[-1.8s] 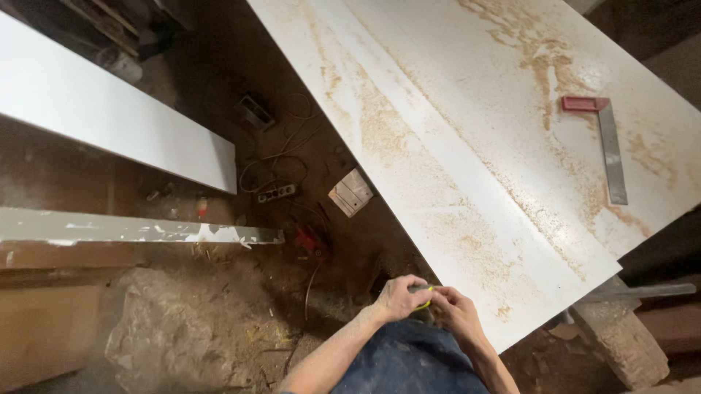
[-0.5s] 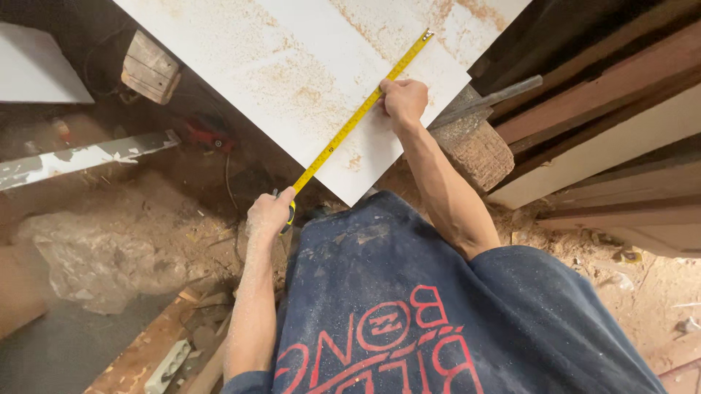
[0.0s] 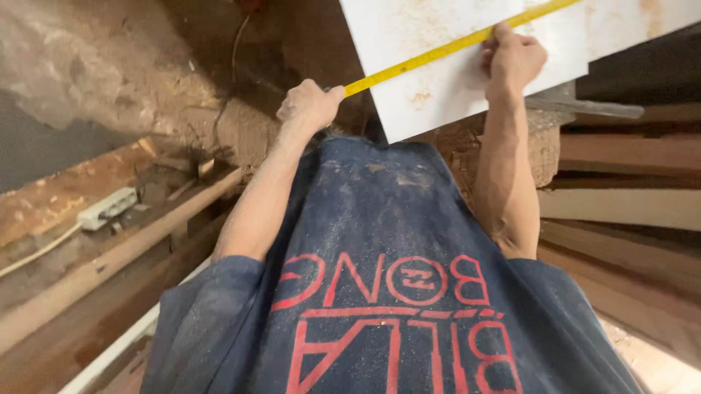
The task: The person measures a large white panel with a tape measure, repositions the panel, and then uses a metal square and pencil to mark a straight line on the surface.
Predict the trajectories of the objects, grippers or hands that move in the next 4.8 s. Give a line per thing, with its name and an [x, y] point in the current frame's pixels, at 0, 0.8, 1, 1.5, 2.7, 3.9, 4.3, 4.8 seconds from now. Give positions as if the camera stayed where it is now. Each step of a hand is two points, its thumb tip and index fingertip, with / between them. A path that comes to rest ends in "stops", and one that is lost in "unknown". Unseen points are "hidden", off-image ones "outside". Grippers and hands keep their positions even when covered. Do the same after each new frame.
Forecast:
yellow and black tape measure: [328, 97] [344, 107] [329, 101] [181, 91] outside outside outside outside
left hand: [341, 87]/[316, 95] [355, 88]/[339, 95] [341, 79]/[340, 81] [178, 52]/[186, 55] outside outside outside outside
right hand: [506, 21]/[502, 37] outside/[523, 6] outside outside/[177, 9] outside unknown

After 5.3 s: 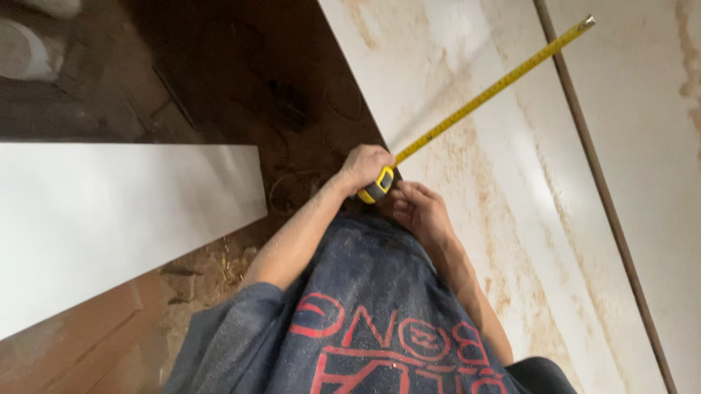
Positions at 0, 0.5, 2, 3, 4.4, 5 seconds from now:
yellow and black tape measure: [377, 185] [290, 138] outside outside outside outside
left hand: [392, 158]/[391, 162] [286, 106]/[293, 114] outside outside outside outside
right hand: [408, 188]/[400, 185] [334, 87]/[328, 89] outside outside outside outside

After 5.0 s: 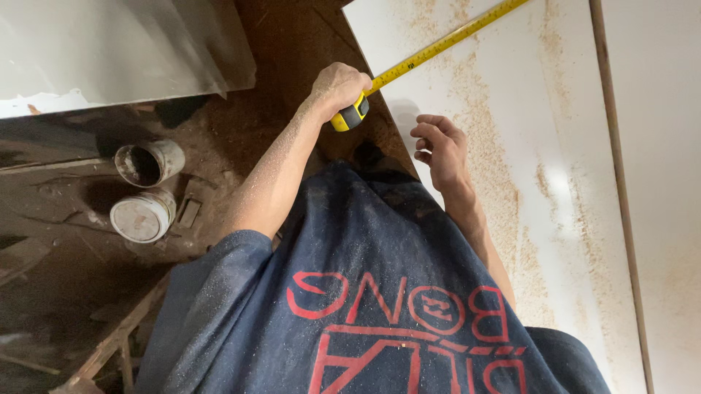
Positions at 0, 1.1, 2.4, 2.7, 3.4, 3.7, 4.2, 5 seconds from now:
yellow and black tape measure: [350, 113] [337, 85] [335, 75] [333, 73] [330, 67] [329, 72] [424, 102] [685, 147]
left hand: [367, 84]/[362, 91] [358, 51]/[357, 53] [348, 37]/[351, 43] [346, 36]/[350, 41] [343, 28]/[346, 38] [349, 29]/[349, 41] [469, 64]/[454, 62] [582, 197]/[565, 195]
right hand: [421, 128]/[418, 120] [436, 66]/[431, 60] [401, 74]/[403, 69] [402, 73]/[404, 69] [400, 72]/[404, 69] [397, 80]/[398, 79] [462, 110]/[456, 92] [630, 174]/[652, 186]

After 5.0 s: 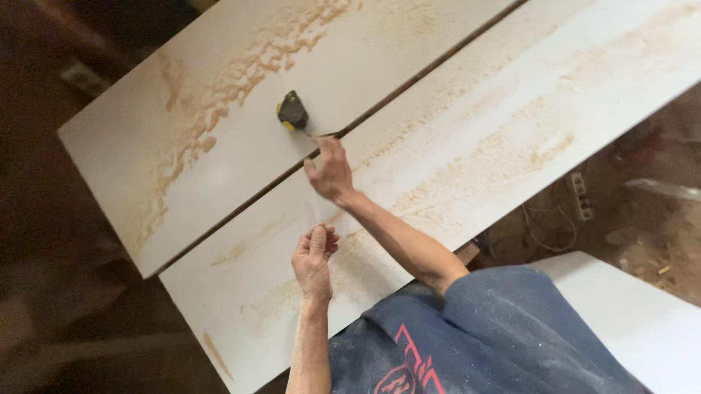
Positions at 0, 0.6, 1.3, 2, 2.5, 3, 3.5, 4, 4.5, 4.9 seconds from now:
long white panel: [438, 175] [438, 175] [438, 175] [438, 175] [438, 175] [438, 175] [438, 175] [438, 175] [438, 175] [538, 85]
left hand: [317, 232]/[325, 229] [413, 295]/[415, 310] [514, 282]/[512, 297] [628, 198]/[626, 216] [694, 11]/[693, 34] outside/[647, 10] outside/[669, 9] outside outside outside
right hand: [308, 162]/[315, 139] [448, 322]/[451, 312] [560, 321]/[556, 311] [636, 260]/[627, 255] outside outside outside outside outside outside/[693, 50]

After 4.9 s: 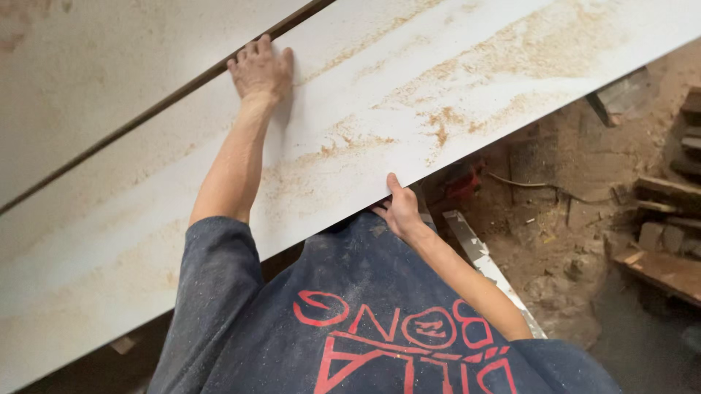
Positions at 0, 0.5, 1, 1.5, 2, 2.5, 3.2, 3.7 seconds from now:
long white panel: [340, 126] [344, 120] [317, 37] [332, 69] [342, 87] [282, 119] [227, 111] [208, 96]
left hand: [287, 52]/[262, 38] [293, 44]/[266, 60] outside outside [344, 12]/[299, 20] [243, 100]/[196, 124] [156, 179]/[97, 195] [152, 181]/[120, 231]
right hand: [390, 174]/[375, 178] [381, 169]/[370, 172] [390, 86]/[382, 90] [407, 89]/[382, 94] [414, 86]/[384, 93] [365, 138]/[360, 140] [322, 166]/[307, 163] [335, 102]/[327, 98]

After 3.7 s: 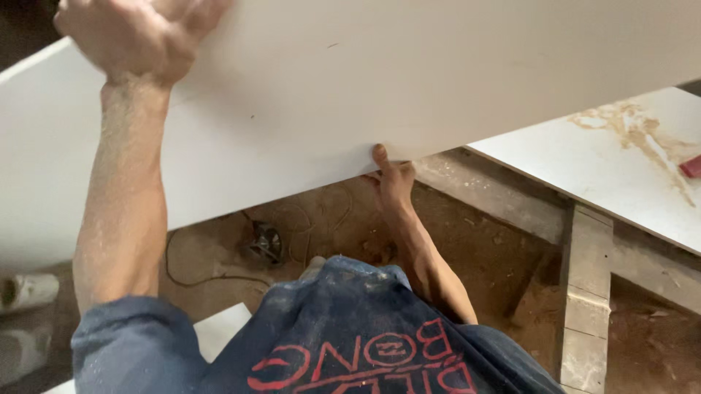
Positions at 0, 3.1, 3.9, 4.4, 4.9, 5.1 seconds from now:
long white panel: [318, 88] hidden [37, 385] outside outside outside

